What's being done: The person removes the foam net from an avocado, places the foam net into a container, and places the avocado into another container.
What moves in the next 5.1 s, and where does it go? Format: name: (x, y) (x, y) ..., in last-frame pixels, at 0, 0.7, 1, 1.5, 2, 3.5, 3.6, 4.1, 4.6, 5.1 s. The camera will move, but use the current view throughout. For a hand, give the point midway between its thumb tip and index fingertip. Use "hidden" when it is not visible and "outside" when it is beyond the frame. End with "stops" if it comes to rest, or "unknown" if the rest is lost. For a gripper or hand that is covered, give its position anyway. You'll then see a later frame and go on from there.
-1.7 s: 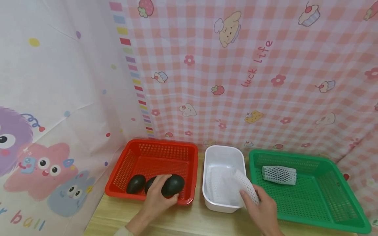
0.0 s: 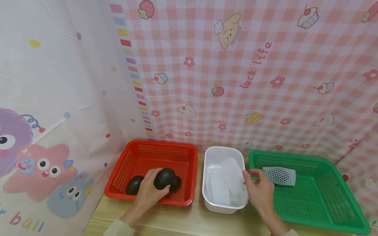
dark green avocado: (164, 178) (161, 175) (159, 172) (158, 168) (158, 165) (170, 171) (170, 171) (169, 172) stops
dark green avocado: (281, 176) (281, 176) (281, 176) (281, 176) (272, 173) (273, 175) (273, 174) (273, 172) (275, 170) (280, 170)
white foam net: (279, 176) (279, 176) (279, 176) (279, 176) (268, 172) (269, 173) (269, 172) (269, 171) (269, 168) (274, 167)
left hand: (167, 175) (163, 171) (162, 169) (161, 165) (161, 162) (171, 168) (171, 168) (170, 168) (168, 164) (164, 163)
right hand: (243, 168) (258, 163) (260, 162) (261, 167) (263, 171) (272, 173) (272, 173) (270, 172) (270, 170) (272, 169)

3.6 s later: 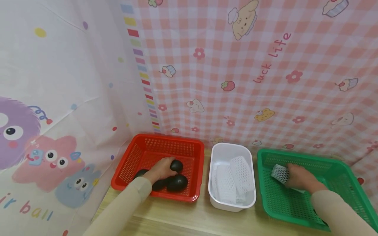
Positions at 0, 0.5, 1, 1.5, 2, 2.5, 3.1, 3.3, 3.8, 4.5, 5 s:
dark green avocado: (285, 175) (285, 174) (287, 172) (293, 172) (298, 179) (291, 191) (277, 211) (271, 216) (256, 228) (234, 233) (231, 232)
white foam net: (281, 174) (282, 173) (283, 170) (289, 170) (293, 177) (287, 189) (274, 210) (269, 215) (253, 227) (232, 232) (230, 233)
left hand: (177, 164) (176, 164) (174, 159) (170, 158) (167, 160) (174, 167) (184, 180) (187, 186) (198, 200) (209, 219) (215, 223)
right hand: (281, 173) (279, 171) (279, 170) (282, 168) (284, 174) (278, 185) (263, 202) (259, 207) (245, 220) (229, 226) (226, 226)

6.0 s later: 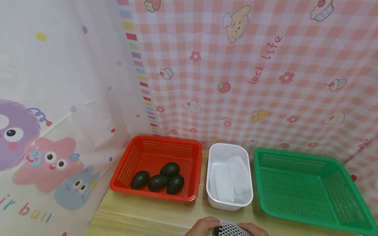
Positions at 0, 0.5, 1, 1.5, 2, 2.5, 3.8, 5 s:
dark green avocado: (227, 231) (223, 231) (222, 230) (217, 229) (213, 227) (205, 222) (178, 182) (157, 162)
white foam net: (231, 230) (231, 230) (231, 229) (235, 230) (239, 228) hidden (246, 190) (235, 178)
left hand: (219, 227) (224, 227) (222, 227) (219, 225) (215, 221) (208, 217) (182, 178) (159, 159)
right hand: (235, 227) (236, 229) (237, 229) (241, 229) (247, 228) unknown

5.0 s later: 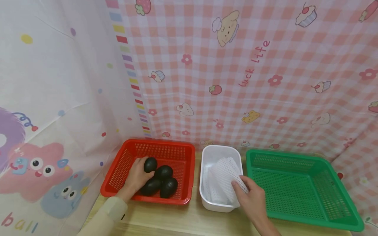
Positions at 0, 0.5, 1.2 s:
white foam net: (228, 179) (225, 176) (219, 176)
right hand: (232, 177) (229, 175) (224, 173)

